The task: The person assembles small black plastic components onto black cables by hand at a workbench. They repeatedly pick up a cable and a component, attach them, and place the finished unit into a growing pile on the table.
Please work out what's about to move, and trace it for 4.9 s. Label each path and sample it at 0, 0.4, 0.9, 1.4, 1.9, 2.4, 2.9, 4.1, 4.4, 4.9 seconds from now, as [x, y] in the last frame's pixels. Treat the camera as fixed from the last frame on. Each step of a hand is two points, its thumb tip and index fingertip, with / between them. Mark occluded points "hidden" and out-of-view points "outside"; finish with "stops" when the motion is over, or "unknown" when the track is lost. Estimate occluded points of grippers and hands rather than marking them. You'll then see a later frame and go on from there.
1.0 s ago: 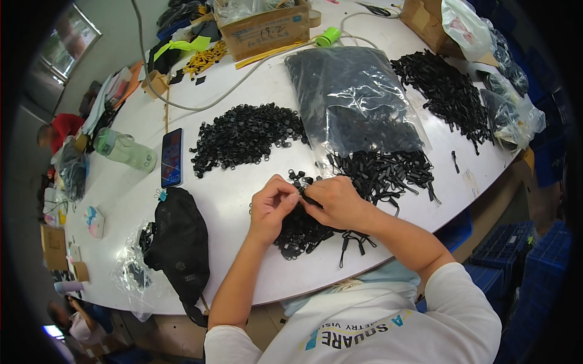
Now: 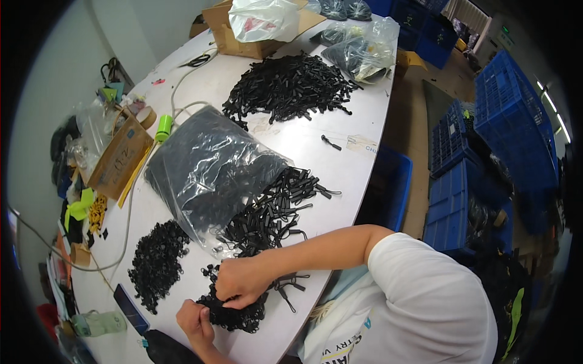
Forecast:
small black plastic clip: hidden hidden hidden hidden hidden [203, 305] [208, 295] [216, 282] [222, 289] [218, 294]
left hand: [206, 304]/[205, 314] [190, 300]/[197, 302] [185, 296]/[192, 296] [191, 292]/[186, 296] [209, 299]/[200, 299] [207, 301]/[203, 300] [204, 295]/[203, 297] [212, 284]/[222, 286] [217, 290]/[232, 295] [211, 293]/[217, 296]
right hand: [232, 305]/[237, 293] [233, 190]/[232, 203] [210, 269]/[202, 268] [223, 288]/[227, 284] [224, 289]/[230, 282] [222, 286]/[224, 280] [222, 286]/[217, 280] [220, 289]/[220, 281] [228, 296]/[230, 285] [231, 295]/[231, 284]

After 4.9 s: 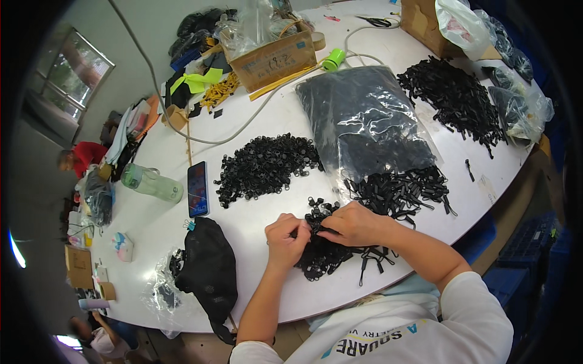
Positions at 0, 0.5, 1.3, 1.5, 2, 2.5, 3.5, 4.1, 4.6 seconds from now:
small black plastic clip: [312, 228] [320, 225] [322, 219] [318, 217] [313, 221] hidden hidden hidden hidden
left hand: [307, 224]/[308, 230] [316, 221]/[318, 218] [318, 225]/[320, 216] [316, 222]/[314, 216] [309, 218]/[305, 219] [298, 227]/[291, 236] [264, 207]/[266, 212] [283, 214]/[271, 215] [295, 228]/[288, 223]
right hand: [323, 237]/[330, 228] [326, 236]/[333, 231] [327, 229]/[336, 224] [325, 230]/[335, 224] [317, 234]/[328, 229] [315, 243]/[330, 239] [338, 214]/[337, 210] [340, 211]/[336, 211] [333, 217]/[330, 215]

